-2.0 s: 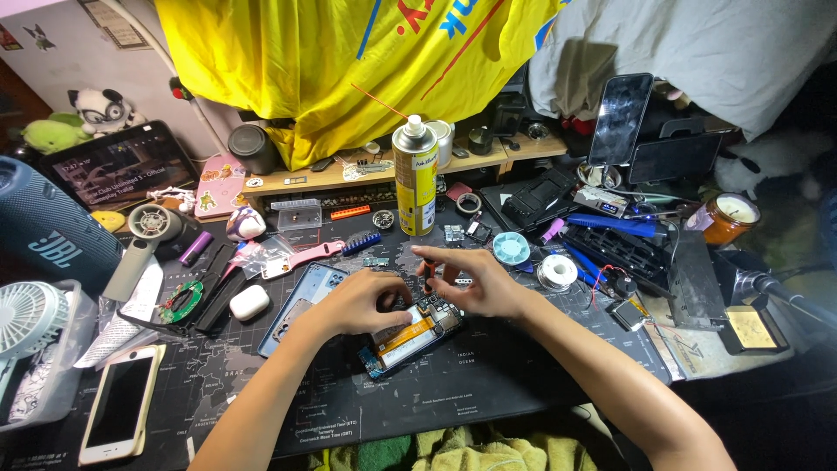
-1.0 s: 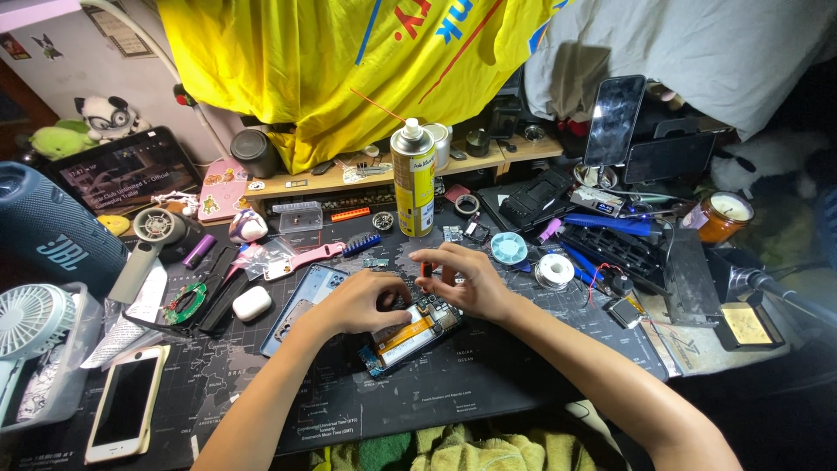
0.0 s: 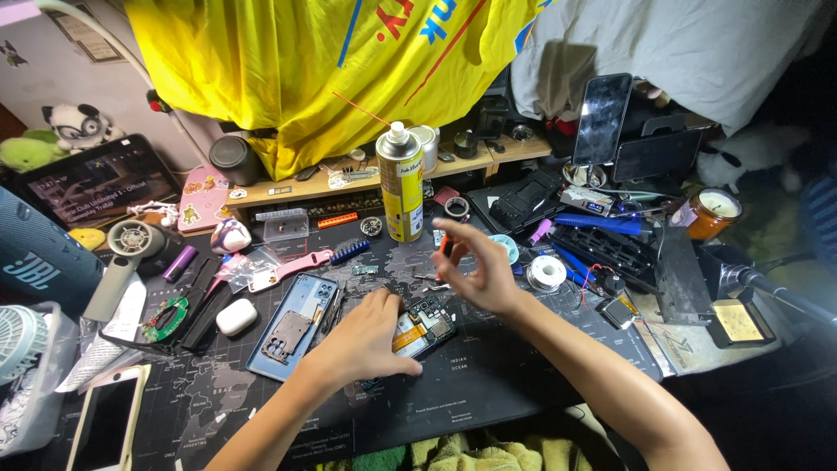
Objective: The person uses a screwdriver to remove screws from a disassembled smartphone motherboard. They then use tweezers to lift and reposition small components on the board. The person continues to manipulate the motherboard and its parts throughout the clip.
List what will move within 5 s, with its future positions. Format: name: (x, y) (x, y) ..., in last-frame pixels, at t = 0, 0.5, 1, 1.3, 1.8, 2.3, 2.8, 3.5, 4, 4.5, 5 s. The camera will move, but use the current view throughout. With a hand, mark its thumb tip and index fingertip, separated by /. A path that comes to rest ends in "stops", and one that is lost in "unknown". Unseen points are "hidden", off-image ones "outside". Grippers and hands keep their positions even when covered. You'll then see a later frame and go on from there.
opened smartphone with exposed battery: (409, 335) (410, 340) (403, 335) (396, 286) (370, 258) (367, 245) (386, 251) (411, 300) (412, 307) (412, 315) (418, 323)
orange and black screwdriver: (445, 253) (450, 234) hidden hidden hidden hidden hidden hidden (427, 255) (432, 268) (432, 264)
left hand: (420, 377)/(398, 315) (420, 372)/(405, 313) (410, 327)/(408, 313) (395, 281)/(388, 266) (366, 257)/(354, 245) (348, 252)/(361, 243) (320, 255)/(363, 237) (388, 277)/(396, 261) (395, 282)/(399, 268) (395, 290)/(400, 278) (402, 312)/(411, 289)
right hand: (434, 260)/(433, 222) (454, 233)/(435, 213) (454, 234)/(433, 225) (447, 233)/(429, 224) (402, 306)/(402, 301) (423, 265)/(417, 255) (429, 245)/(428, 250) (415, 260)/(417, 265) (409, 281)/(408, 278) (411, 288)/(408, 278) (422, 296)/(414, 288)

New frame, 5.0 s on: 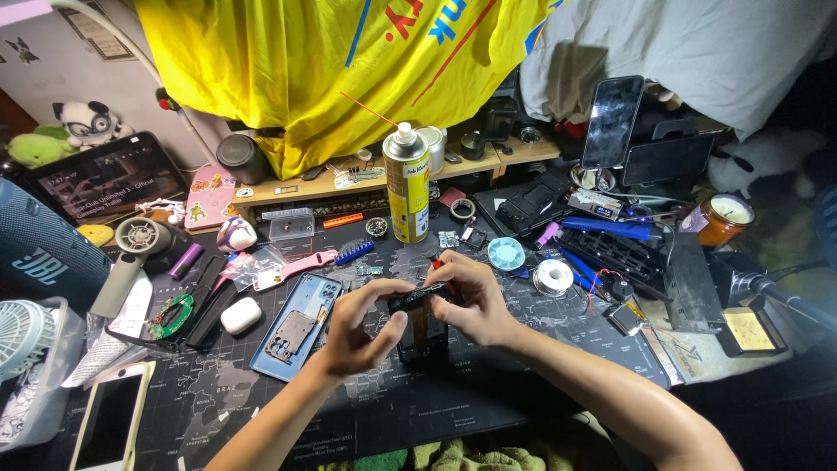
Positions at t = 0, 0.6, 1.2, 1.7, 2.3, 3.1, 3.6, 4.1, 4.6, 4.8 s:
opened smartphone with exposed battery: (422, 324) (417, 309) (405, 310) (403, 312) (405, 312) (411, 319) (413, 325) stops
orange and black screwdriver: (437, 266) (440, 264) hidden hidden (418, 257) (424, 257) (428, 260) (429, 271) stops
left hand: (407, 313)/(416, 291) (396, 292)/(407, 273) (392, 274)/(403, 270) (384, 279)/(393, 276) (384, 280)/(391, 278) (393, 285)/(400, 282) (395, 291)/(402, 292) (398, 305)/(406, 306) (397, 300)/(403, 297) (396, 300)/(404, 299)
right hand: (426, 297)/(419, 289) (413, 279)/(414, 270) (408, 272)/(403, 271) (400, 273)/(396, 268) (404, 272)/(398, 268) (408, 273)/(402, 265) (413, 287)/(407, 277) (413, 299)/(408, 290) stops

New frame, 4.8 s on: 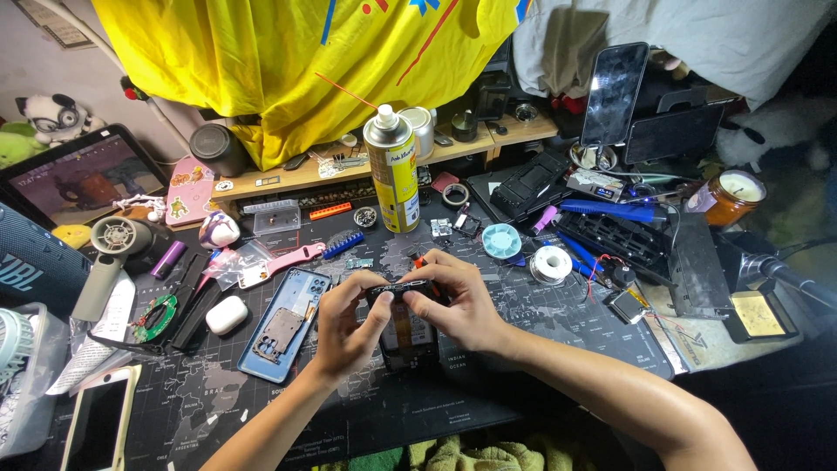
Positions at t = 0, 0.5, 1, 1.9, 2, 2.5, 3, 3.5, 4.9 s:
opened smartphone with exposed battery: (408, 326) (407, 320) (402, 302) (402, 317) (404, 318) (407, 324) (409, 327) (409, 325) (402, 330)
orange and black screwdriver: (420, 263) (418, 257) (442, 243) (446, 233) (445, 230) (449, 225) (453, 220) (456, 219) (471, 265)
left hand: (389, 295)/(397, 293) (384, 284)/(395, 283) (368, 248)/(385, 251) (397, 272)/(371, 273) (396, 272)/(373, 274) (387, 285)/(386, 267) (383, 340)/(418, 283) (409, 362)/(402, 297) (417, 353)/(403, 285)
right hand: (404, 294)/(397, 283) (406, 284)/(398, 275) (442, 218)/(420, 207) (447, 223)/(433, 186) (445, 224)/(433, 185) (449, 220)/(445, 174) (452, 216)/(449, 170) (456, 212)/(456, 168) (447, 228)/(430, 214)

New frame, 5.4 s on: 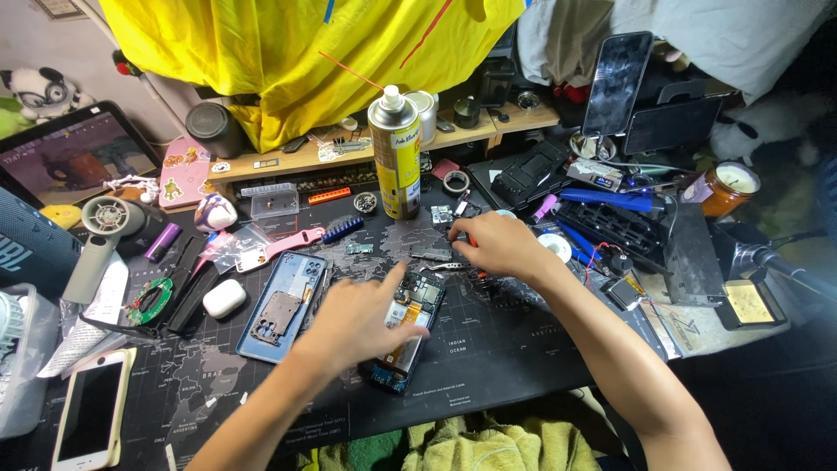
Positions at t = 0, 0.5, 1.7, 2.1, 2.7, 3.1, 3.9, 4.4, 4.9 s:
opened smartphone with exposed battery: (403, 331) (401, 326) (404, 313) (398, 315) (392, 320) (392, 321) (397, 321) (410, 321) (411, 324)
orange and black screwdriver: (476, 255) (460, 231) stops
metal tweezers: (446, 266) (446, 266) (425, 249) (413, 253) (406, 259) (406, 260) (429, 256) (444, 253) (451, 258)
left hand: (433, 332)/(404, 268) (399, 286)/(401, 266) (401, 286)/(403, 261) (393, 292)/(397, 262) (393, 293)/(393, 263) (391, 291)/(392, 264) (399, 283)/(400, 265) (407, 292)/(404, 268) (407, 298)/(405, 270)
right hand: (456, 244)/(454, 242) (454, 243)/(451, 235) (440, 252)/(425, 249) (430, 257)/(419, 254) (423, 258)/(410, 259) (424, 258)/(409, 259) (426, 250)/(405, 243) (446, 238)/(423, 229) (448, 238)/(423, 229)

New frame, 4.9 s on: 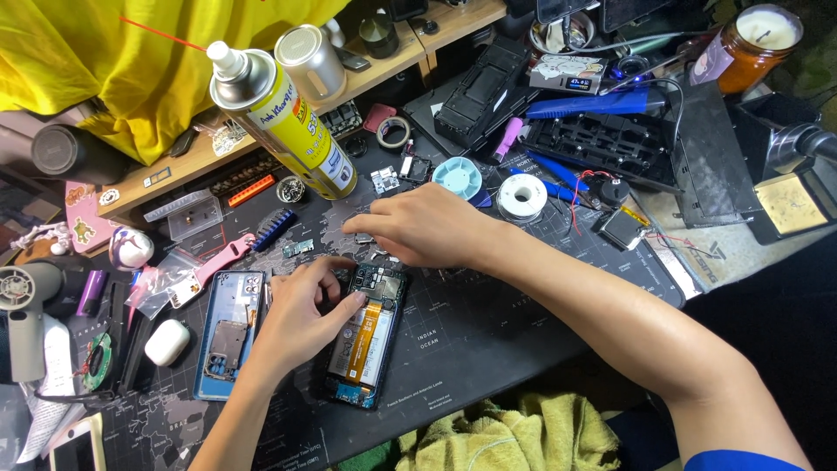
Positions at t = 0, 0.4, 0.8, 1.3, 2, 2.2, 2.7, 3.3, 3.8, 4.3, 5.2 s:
opened smartphone with exposed battery: (365, 335) (367, 334) (363, 334) (358, 342) (355, 342) (353, 343) (342, 355) (334, 384) stops
metal tweezers: (386, 256) (386, 256) (381, 254) (377, 256) (364, 256) (362, 262) (348, 312) (360, 271) (380, 272) stops
black motherboard cover plate: (226, 349) (226, 349) (226, 349) (226, 349) (226, 349) (226, 349) (226, 349) (226, 349) (236, 344) (246, 337) (241, 312)
left hand: (359, 302)/(352, 267) (363, 301)/(353, 268) (365, 300)/(353, 270) (360, 300)/(353, 268) (349, 301)/(352, 269) (353, 305)/(355, 269) (353, 308)/(353, 270) (226, 253)/(222, 239) (237, 336)/(230, 309) (256, 344)/(232, 317) (245, 346)/(230, 299)
right hand: (379, 229)/(344, 227) (381, 231)/(347, 229) (377, 233)/(342, 231) (377, 225)/(348, 224) (378, 244)/(358, 250) (376, 252)/(364, 260) (366, 311)/(367, 310) (377, 246)/(360, 254) (381, 229)/(362, 239) stops

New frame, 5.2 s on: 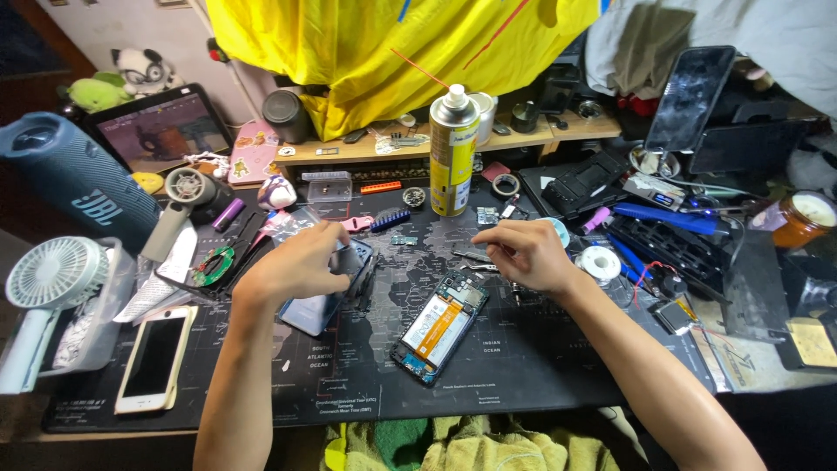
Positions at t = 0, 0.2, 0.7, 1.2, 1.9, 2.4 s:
black motherboard cover plate: (344, 266) (378, 269) (449, 284) (452, 289) (482, 258) (471, 266)
left hand: (347, 288)/(344, 251) (379, 288)/(394, 250) (442, 304)/(465, 256) (446, 307)/(461, 267) (436, 297)/(447, 245) (427, 336)/(437, 259)
right hand: (489, 243)/(472, 242) (487, 245)/(471, 242) (459, 260)/(447, 252) (457, 272)/(444, 253) (485, 236)/(472, 213) (472, 247)/(458, 223)

